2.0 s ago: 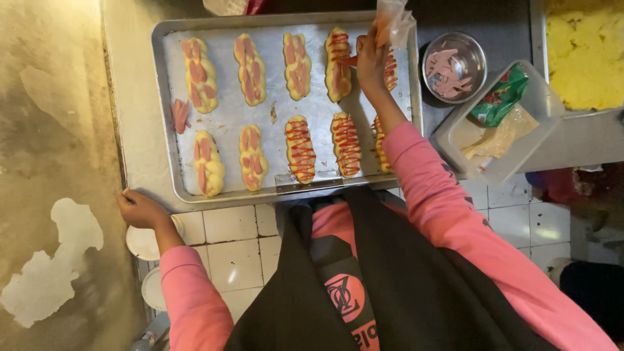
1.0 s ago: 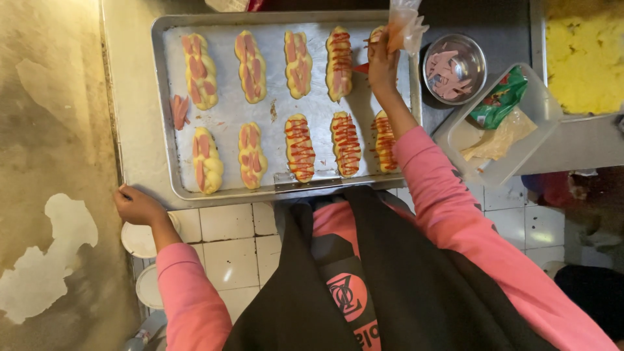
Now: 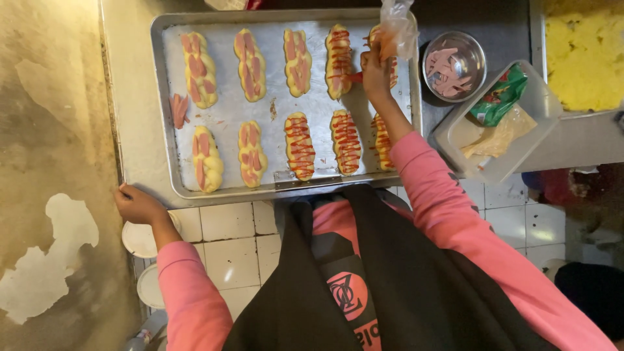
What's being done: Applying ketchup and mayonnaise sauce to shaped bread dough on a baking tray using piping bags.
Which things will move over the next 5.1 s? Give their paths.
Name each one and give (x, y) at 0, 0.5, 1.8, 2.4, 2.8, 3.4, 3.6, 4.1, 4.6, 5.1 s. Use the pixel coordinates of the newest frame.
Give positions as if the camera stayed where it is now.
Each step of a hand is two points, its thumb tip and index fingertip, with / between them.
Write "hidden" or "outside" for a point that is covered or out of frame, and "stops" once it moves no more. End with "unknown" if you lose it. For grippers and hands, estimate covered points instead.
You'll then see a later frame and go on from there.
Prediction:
clear piping bag of ketchup: (387, 47) (394, 52) (385, 60) (385, 62) (388, 66) (393, 92) (392, 101) (404, 69) (408, 41) (416, 54)
left hand: (121, 186)/(131, 188) (118, 186)/(126, 186) (120, 187)/(128, 188) (100, 188)/(92, 187) (400, 122)/(387, 69) (393, 114)/(403, 96) (388, 132)/(406, 115) (355, 201)/(363, 180) (327, 209)/(333, 187) (322, 209)/(327, 184)
right hand: (378, 41)/(375, 61) (383, 44)/(378, 70) (369, 69)/(371, 50) (371, 67)/(362, 73) (361, 82)/(356, 70) (370, 48)/(367, 28) (363, 55)/(350, 38) (377, 38)/(371, 26) (378, 35)/(367, 66) (384, 45)/(373, 71)

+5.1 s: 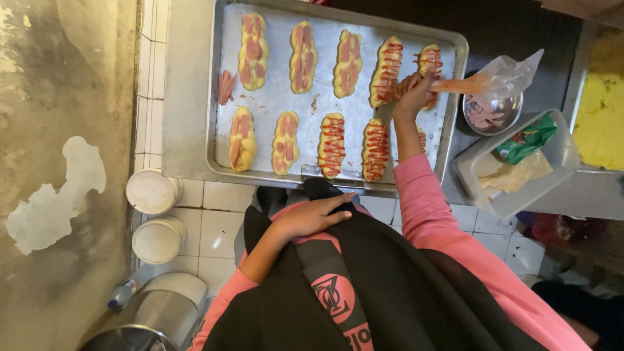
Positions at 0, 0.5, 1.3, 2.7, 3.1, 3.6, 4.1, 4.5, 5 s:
clear piping bag of ketchup: (463, 86) (469, 80) (350, 67) (359, 89) (344, 90) (340, 96) (358, 109) (345, 110) (333, 113)
left hand: (348, 217)/(354, 193) (311, 197)/(313, 179) (191, 137)/(172, 126) (187, 133)/(170, 123) (188, 133)/(172, 122) stops
right hand: (434, 70)/(416, 91) (439, 58)/(420, 86) (324, 66)/(319, 92) (327, 87)/(323, 113) (312, 93)/(309, 119) (307, 101)/(302, 125) (325, 111)/(319, 134) (314, 115)/(312, 137) (300, 120)/(299, 143)

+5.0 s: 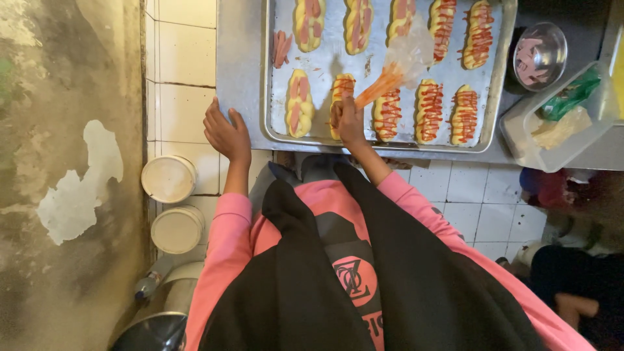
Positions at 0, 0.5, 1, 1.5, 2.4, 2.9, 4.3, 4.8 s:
clear piping bag of ketchup: (382, 85) (386, 89) (416, 78) (343, 21) (333, 25) (334, 30) (339, 58) (327, 64)
right hand: (348, 93)/(344, 118) (350, 99)/(347, 123) (374, 73)/(369, 98) (311, 18)/(308, 50) (301, 35)/(302, 60) (301, 43)/(304, 68) (304, 76)/(306, 100) (293, 84)/(297, 107)

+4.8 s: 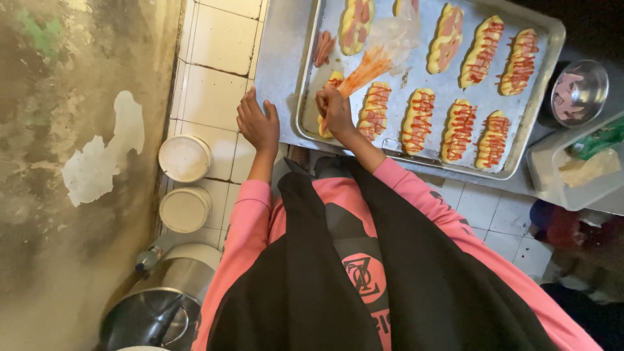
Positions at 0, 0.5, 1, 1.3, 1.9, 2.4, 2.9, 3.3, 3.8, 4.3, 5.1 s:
clear piping bag of ketchup: (368, 70) (375, 77) (377, 85) (362, 82) (436, 98) (465, 112) (582, 194) (550, 184) (489, 156) (445, 149) (432, 146)
green ketchup pouch: (598, 138) (598, 138) (598, 138) (598, 138) (598, 138) (598, 138) (598, 138) (598, 138) (598, 138) (545, 135) (555, 121)
left hand: (266, 102)/(252, 88) (266, 102)/(252, 87) (267, 101)/(253, 87) (266, 100)/(252, 86) (269, 104)/(254, 89) (499, 119)/(490, 89) (565, 211)/(584, 198) (531, 165)/(536, 159) (465, 132)/(472, 135) (473, 159)/(462, 155) (448, 158)/(442, 155)
right hand: (332, 84)/(331, 107) (337, 92)/(337, 114) (339, 99)/(340, 121) (326, 98)/(327, 119) (385, 88)/(380, 98) (447, 136)/(462, 118) (583, 207)/(589, 194) (580, 201)/(577, 189) (592, 179)/(575, 167) (542, 147)/(529, 146) (553, 130)/(544, 129)

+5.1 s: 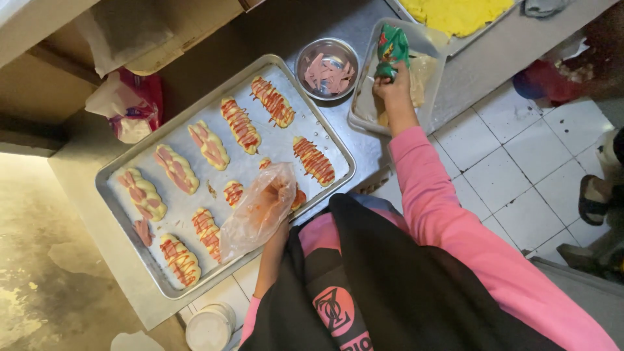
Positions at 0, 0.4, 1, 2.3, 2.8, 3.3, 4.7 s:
clear piping bag of ketchup: (263, 207) (264, 211) (307, 200) (268, 133) (281, 122) (309, 123) (302, 105)
green ketchup pouch: (392, 51) (396, 51) (389, 137) (283, 95) (299, 75) (350, 68) (372, 85)
left hand: (285, 201)/(284, 199) (293, 195)/(291, 193) (321, 168)/(317, 150) (301, 120)/(296, 99) (307, 109)/(298, 86) (326, 121)/(322, 117) (313, 108)/(313, 86)
right hand: (394, 60)/(392, 63) (406, 73)/(389, 65) (426, 131)/(405, 112) (299, 87)/(284, 88) (316, 66)/(299, 62) (364, 67)/(350, 55) (286, 106)/(276, 91)

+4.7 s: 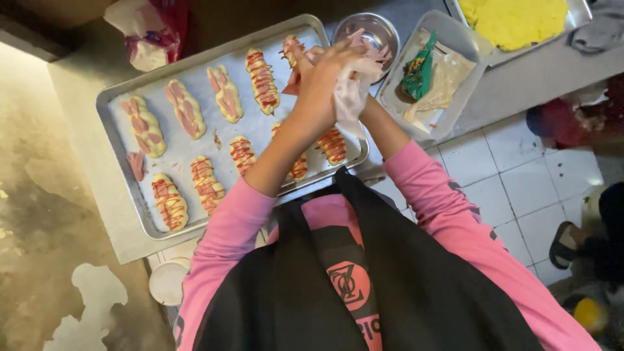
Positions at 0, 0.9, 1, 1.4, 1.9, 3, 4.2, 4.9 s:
clear piping bag of ketchup: (341, 80) (282, 45) (278, 44) (305, 40) (296, 39) (309, 41) (336, 37) (346, 30)
left hand: (360, 82)/(364, 60) (301, 226)/(307, 212) (292, 228)/(297, 216) (264, 280)/(263, 272) (276, 283)/(273, 280) (269, 279)/(269, 279) (265, 279)/(265, 278) (265, 276)/(265, 275)
right hand: (321, 79)/(314, 60) (271, 22)/(270, 46) (266, 21)/(265, 47) (304, 33)/(294, 44) (293, 34)/(286, 46) (304, 35)/(309, 28) (334, 35)/(341, 23) (336, 34)/(341, 30)

